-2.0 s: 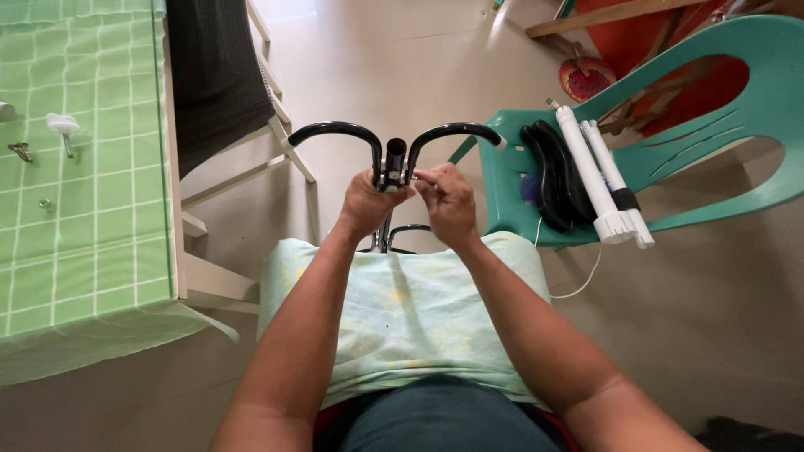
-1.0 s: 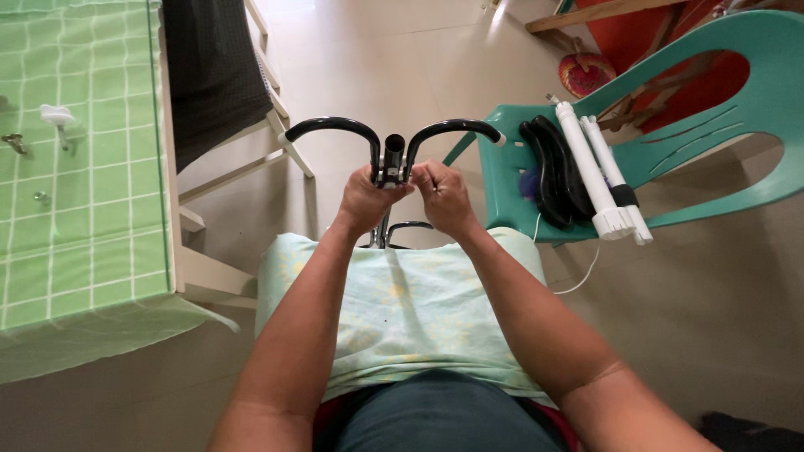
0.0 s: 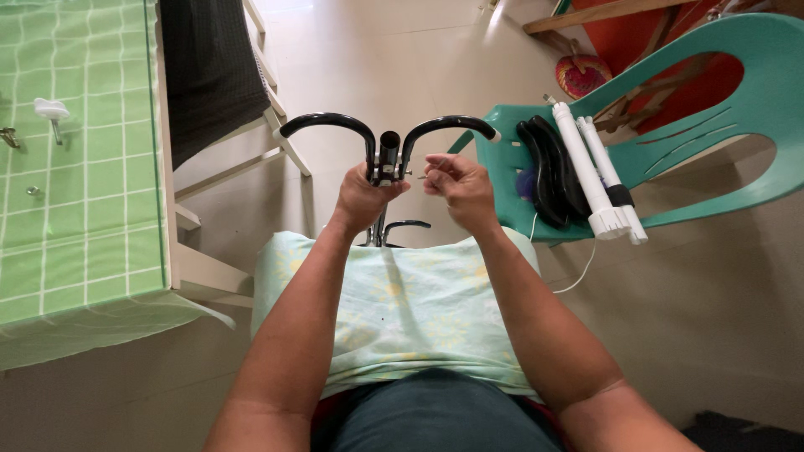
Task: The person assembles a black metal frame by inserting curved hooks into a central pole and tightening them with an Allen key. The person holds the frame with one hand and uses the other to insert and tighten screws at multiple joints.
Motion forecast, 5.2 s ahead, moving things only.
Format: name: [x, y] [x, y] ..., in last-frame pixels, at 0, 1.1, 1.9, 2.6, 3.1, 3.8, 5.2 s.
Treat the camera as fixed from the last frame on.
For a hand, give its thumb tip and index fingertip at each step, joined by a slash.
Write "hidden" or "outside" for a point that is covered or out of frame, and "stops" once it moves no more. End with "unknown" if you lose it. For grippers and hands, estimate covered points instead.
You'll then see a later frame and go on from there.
right hand: [431, 169]/[427, 159] [421, 170]/[423, 161] [425, 199]/[427, 184] [425, 207]/[417, 208] [422, 140]/[418, 149] [424, 186]/[429, 185] [424, 176]/[415, 183]

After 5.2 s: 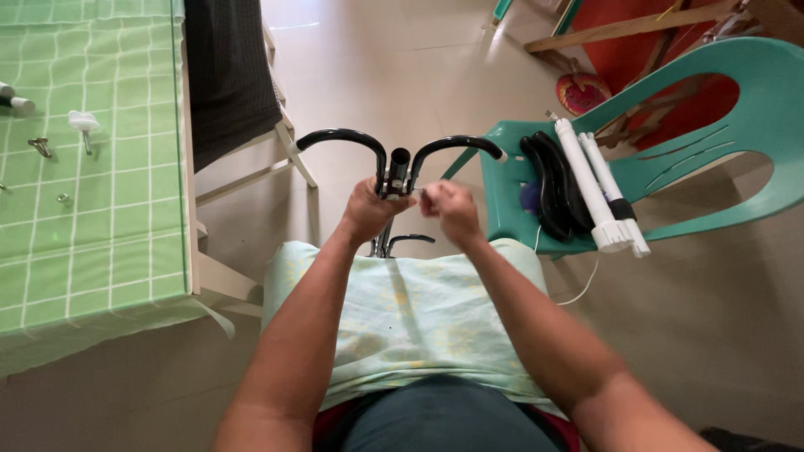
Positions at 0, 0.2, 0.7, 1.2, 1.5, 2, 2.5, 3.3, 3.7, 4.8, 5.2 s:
silver Allen key: [421, 191] [422, 201] [421, 206] [424, 208] [427, 205] hidden hidden hidden hidden hidden hidden
left hand: [413, 201]/[404, 197] [412, 200]/[401, 200] [409, 200]/[406, 189] [409, 201]/[405, 197] [408, 198]/[407, 191] [407, 204]/[405, 197] [427, 191]/[379, 142] [386, 198]/[360, 144] [33, 204]/[0, 202] outside [214, 141]/[179, 140]
right hand: [428, 185]/[420, 192] [421, 224]/[423, 215] [417, 180]/[422, 214] [423, 190]/[419, 188] [408, 203]/[415, 188] [414, 208]/[415, 195] [407, 210]/[403, 204] [381, 260]/[377, 258] [223, 245]/[215, 245] [48, 140]/[67, 123] [230, 67]/[197, 66]

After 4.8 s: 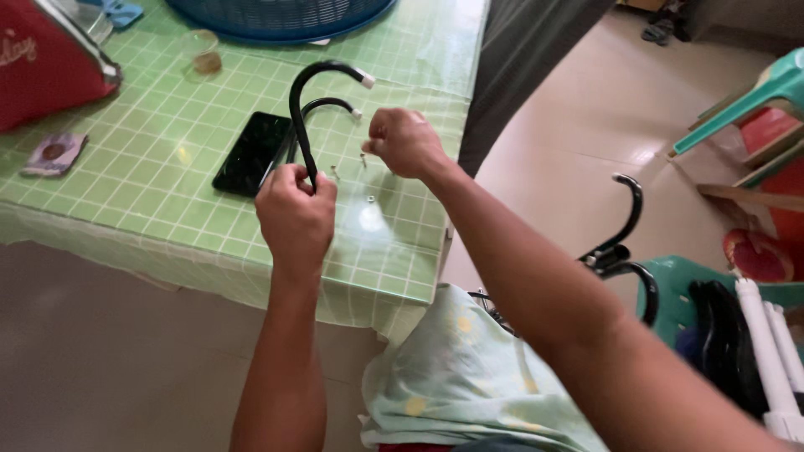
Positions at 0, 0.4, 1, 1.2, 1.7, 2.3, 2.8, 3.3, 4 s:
black metal pole frame with hooks: [590, 266] [590, 266] [590, 266] [590, 266] [588, 249] stops
silver Allen key: hidden hidden [713, 244] [655, 243] [637, 246] [632, 254] [632, 252] [632, 251] [625, 251]
black curved hook with white tips: [295, 94] [555, 58] [706, 191] [650, 203] [633, 206] [629, 217] [622, 217] stops
left hand: [323, 173]/[308, 175] [550, 197]/[539, 191] [582, 228]/[586, 207] [564, 274]/[561, 222] [594, 255]/[585, 226] stops
right hand: [363, 147]/[376, 139] [576, 149]/[548, 141] [688, 226]/[667, 225] [635, 234]/[619, 227] [618, 230]/[608, 225] [615, 235]/[610, 229] [625, 248]/[613, 248] [615, 240]/[604, 239] [603, 244]/[607, 239]

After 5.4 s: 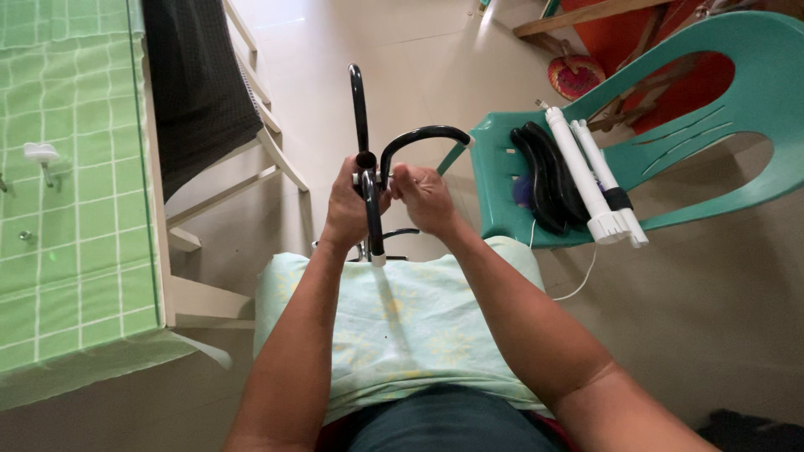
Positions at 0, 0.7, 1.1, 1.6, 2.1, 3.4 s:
silver Allen key: hidden [418, 196] [419, 177] [415, 161] [414, 176] [400, 168]
right hand: [399, 163]/[396, 193] [411, 188]/[401, 187] [413, 176]/[408, 181] [403, 168]/[410, 168] [397, 179]/[406, 176] [401, 148]/[407, 146]

